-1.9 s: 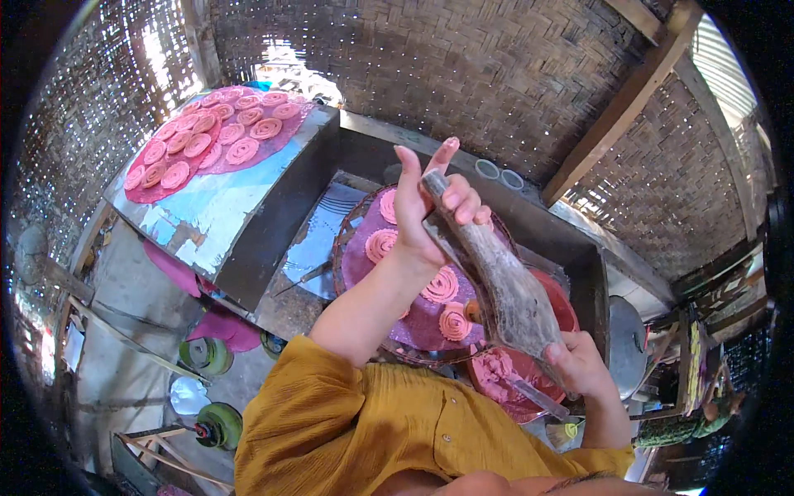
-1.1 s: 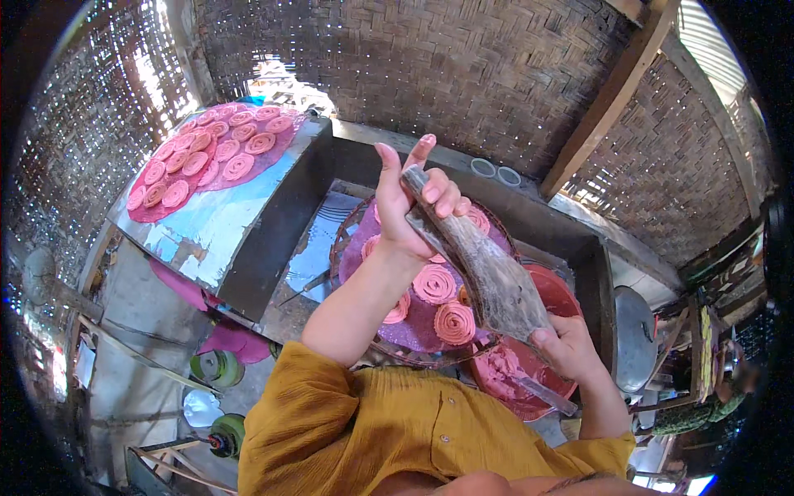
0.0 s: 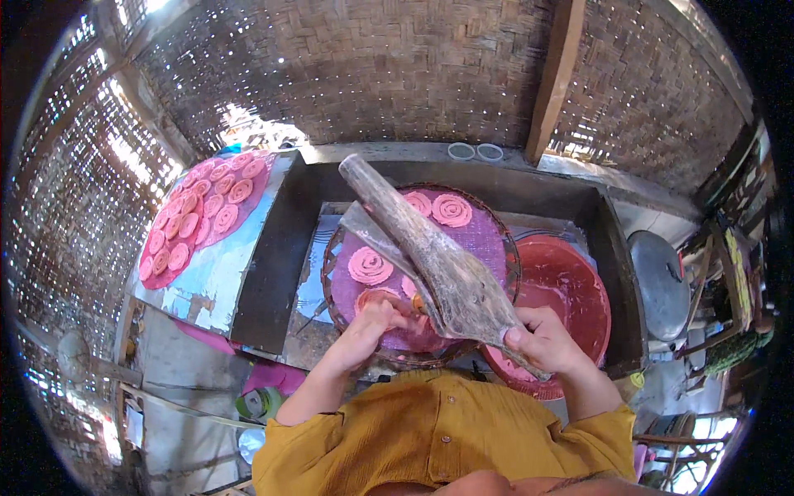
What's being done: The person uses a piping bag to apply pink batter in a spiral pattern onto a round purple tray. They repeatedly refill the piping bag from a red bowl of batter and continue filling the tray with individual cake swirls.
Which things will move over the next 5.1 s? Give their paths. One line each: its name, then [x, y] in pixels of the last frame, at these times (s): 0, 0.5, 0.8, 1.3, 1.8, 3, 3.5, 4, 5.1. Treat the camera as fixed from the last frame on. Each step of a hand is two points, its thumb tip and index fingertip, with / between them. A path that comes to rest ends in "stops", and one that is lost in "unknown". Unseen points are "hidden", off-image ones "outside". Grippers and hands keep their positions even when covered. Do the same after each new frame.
wooden press handle with white plunger: [454, 275] [497, 260] [507, 260] [514, 256] [519, 249] [638, 325] [609, 308] [469, 300] [338, 339]
wooden press handle with brass barrel: [416, 283] [467, 274] [476, 269] [485, 265] [490, 260] [377, 281] [433, 288] [332, 280] [245, 286]
left hand: [392, 311]/[413, 327] [434, 316]/[442, 336] [443, 318]/[449, 328] [447, 362]/[454, 323] [445, 360]/[455, 312] [395, 285]/[402, 253] [445, 302]/[450, 273] [359, 285]/[383, 233] [257, 300]/[268, 271]
right hand: [504, 333]/[493, 332] [538, 323]/[518, 318] [544, 318]/[524, 316] [551, 313]/[530, 316] [557, 313]/[531, 315] [680, 285]/[706, 241] [677, 308]/[696, 281] [516, 319]/[533, 290] [544, 350]/[553, 335]

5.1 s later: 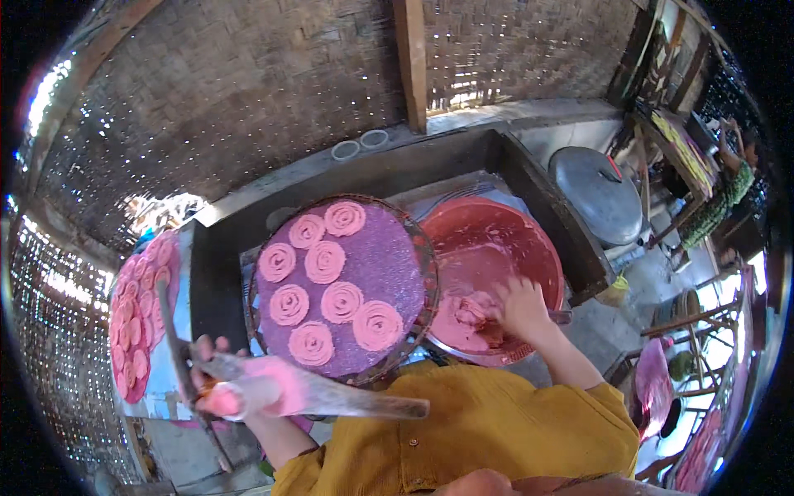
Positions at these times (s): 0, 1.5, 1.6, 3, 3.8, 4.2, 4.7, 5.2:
wooden press handle with white plunger: [285, 389] [305, 356] [321, 352] [279, 270] [325, 363] [287, 272] [313, 381] [306, 375]
wooden press handle with brass barrel: [189, 378] [198, 337] [235, 321] [293, 348] [292, 338] [306, 349] [271, 355] [264, 355]
flat batter spatula: [527, 317] [522, 287] [512, 284] [389, 331] [376, 366] [387, 341] [385, 317] [380, 293]
left hand: [203, 386]/[201, 356] [250, 349]/[227, 315] [281, 335]/[260, 304] [319, 333]/[297, 286] [302, 326]/[288, 296] [317, 329]/[296, 293] [305, 337]/[291, 291] [300, 337]/[285, 290]
right hand: [495, 312]/[498, 294] [551, 295]/[529, 307] [551, 290]/[518, 307] [441, 316]/[448, 273] [391, 334]/[398, 335] [414, 308]/[401, 306] [427, 290]/[439, 261] [425, 281]/[430, 241]

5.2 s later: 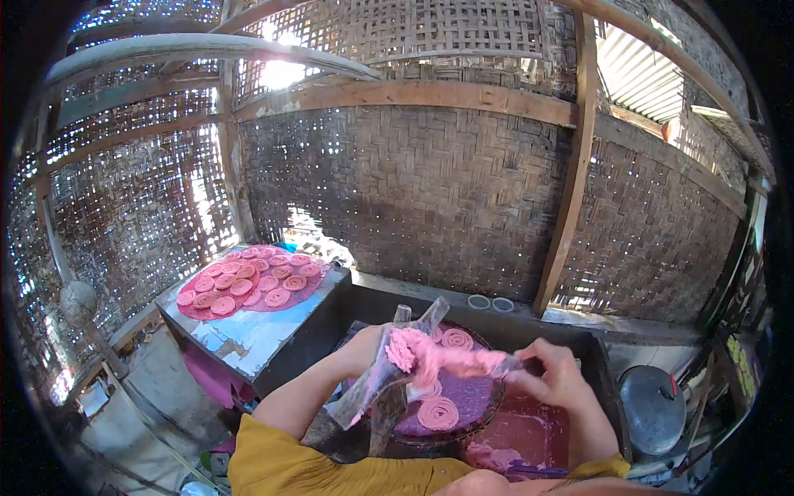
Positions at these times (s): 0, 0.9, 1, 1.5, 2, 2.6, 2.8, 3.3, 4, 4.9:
wooden press handle with white plunger: [393, 399] [415, 406] [417, 403] [479, 388] [527, 402] [508, 405] [491, 360] [490, 396] [530, 369] [467, 366]
wooden press handle with brass barrel: [378, 368] [408, 384] [408, 380] [465, 353] [522, 365] [517, 345] [456, 311] [430, 325] [430, 373] [422, 374]
flat batter spatula: [494, 363] [493, 374] [499, 373] [535, 379] [574, 381] [550, 393] [572, 417] hidden hidden hidden
left hand: [416, 372]/[423, 344] [431, 392]/[432, 371] [434, 386]/[435, 363] [489, 342]/[490, 327] [535, 348]/[540, 337] [522, 352]/[522, 329] [488, 321]/[482, 299] [459, 355]/[471, 330] [437, 394]/[445, 367] [431, 400]/[433, 383]
right hand: [514, 377]/[527, 359] [484, 386]/[483, 377] [513, 381]/[513, 376] [541, 391]/[546, 382] [570, 390]/[582, 387] [551, 417]/[563, 407] [578, 433]/[582, 427] [559, 396]/[472, 396] [504, 406]/[529, 355] [449, 424]/[479, 365]

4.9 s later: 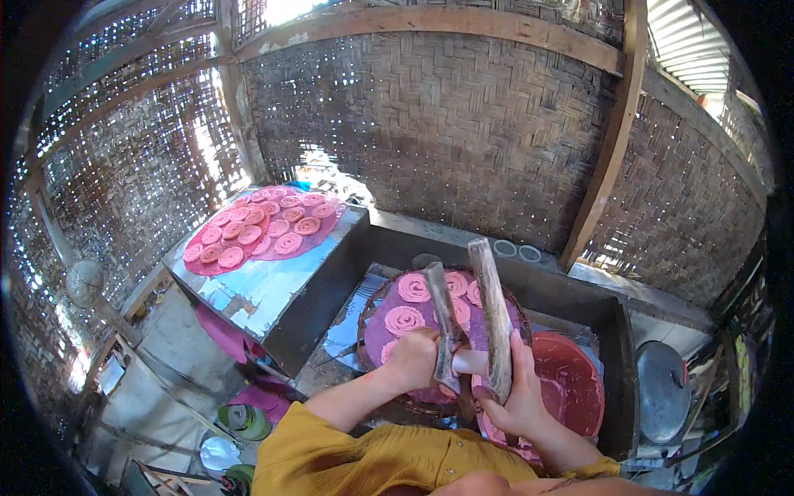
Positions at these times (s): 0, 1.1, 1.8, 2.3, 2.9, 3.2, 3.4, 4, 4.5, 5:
wooden press handle with white plunger: [498, 335] [306, 349] [552, 330] [545, 311] [529, 311] [528, 309] [525, 318] [521, 318] [530, 319] [508, 323]
wooden press handle with brass barrel: [444, 335] [343, 384] [482, 364] [506, 339] [494, 333] [495, 326] [491, 335] [489, 331] [499, 324] [478, 311]
left hand: [452, 364]/[456, 346] [308, 316]/[328, 301] [451, 308]/[508, 195] [479, 239]/[495, 237] [443, 234]/[461, 244] [435, 233]/[458, 241] [430, 237]/[454, 245] [417, 234]/[441, 250] [435, 224]/[456, 245] [484, 296]/[491, 301]
right hand: [471, 398]/[511, 335] [428, 424]/[445, 414] [543, 402]/[504, 390] [562, 370]/[537, 363] [572, 363]/[546, 353] [572, 367]/[547, 351] [574, 381]/[551, 357] [576, 392]/[552, 371] [563, 396]/[551, 364] [526, 387]/[525, 350]

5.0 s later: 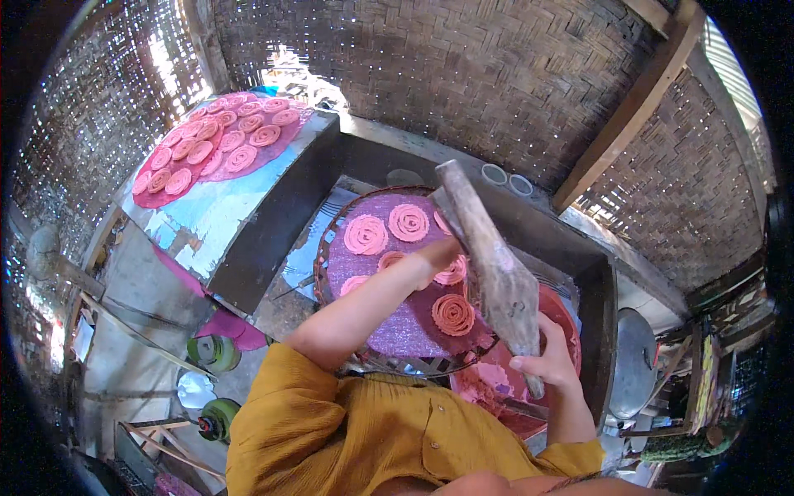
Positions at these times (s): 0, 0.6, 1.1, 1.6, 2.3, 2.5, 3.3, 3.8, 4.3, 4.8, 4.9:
wooden press handle with white plunger: [501, 279] [561, 270] [581, 277] [579, 285] [495, 309] [488, 304] [458, 287] [461, 318] [457, 323] [452, 302] [447, 300]
wooden press handle with brass barrel: [466, 258] [523, 250] [542, 259] [542, 271] [441, 327] [439, 324] [427, 309] [425, 325] [418, 327] [412, 304] [405, 302]
left hand: [473, 236]/[479, 240] [492, 259]/[498, 276] [453, 251]/[455, 272] [444, 298]/[437, 298] [374, 157]/[466, 153] [372, 184]/[437, 167] [344, 174]/[370, 193] [321, 187]/[361, 211] [312, 192]/[347, 222] [306, 160]/[341, 190] [302, 157]/[338, 188]
right hand: [513, 364]/[516, 313] [553, 372]/[547, 320] [566, 367]/[559, 321] [566, 372]/[555, 325] [530, 387]/[487, 353] [535, 363]/[489, 345] [506, 337]/[493, 350] [518, 371]/[507, 368] [516, 386]/[512, 379] [511, 369]/[514, 362] [506, 368]/[506, 361]

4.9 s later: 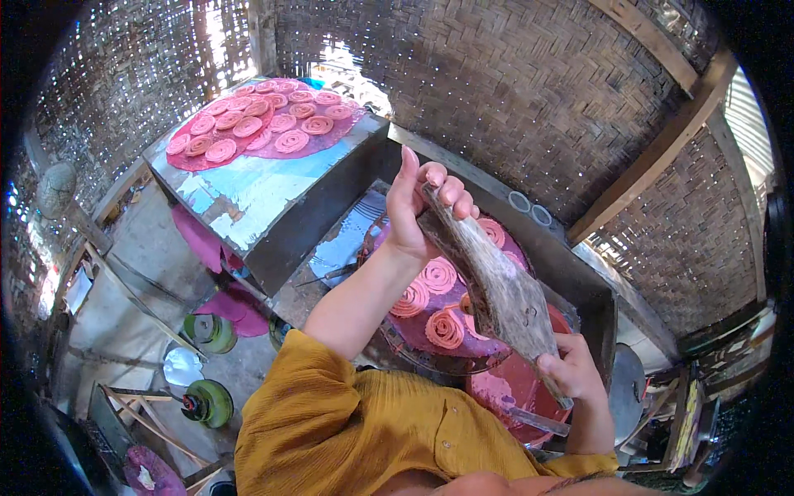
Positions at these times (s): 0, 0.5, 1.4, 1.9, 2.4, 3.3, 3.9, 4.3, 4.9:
wooden press handle with white plunger: [505, 294] [528, 303] [615, 336] [614, 342] [516, 306] [506, 299] [511, 289] [519, 317] [502, 311]
wooden press handle with brass barrel: [469, 293] [496, 311] [587, 327] [582, 340] [484, 314] [478, 313] [479, 296] [487, 321] [468, 316]
left hand: [394, 150]/[429, 184] [461, 255]/[471, 284] [468, 357]/[461, 339] [533, 321]/[539, 305] [437, 174]/[485, 182] [405, 175]/[452, 175] [397, 147]/[454, 149] [415, 171]/[471, 182] [391, 154]/[455, 168]
right hand: [542, 359]/[534, 360] [552, 378]/[528, 353] [606, 399]/[575, 376] [604, 410]/[566, 384] [538, 328]/[508, 339] [539, 338]/[528, 350] [543, 346]/[533, 352] [552, 367]/[543, 367] [533, 366]/[524, 356]

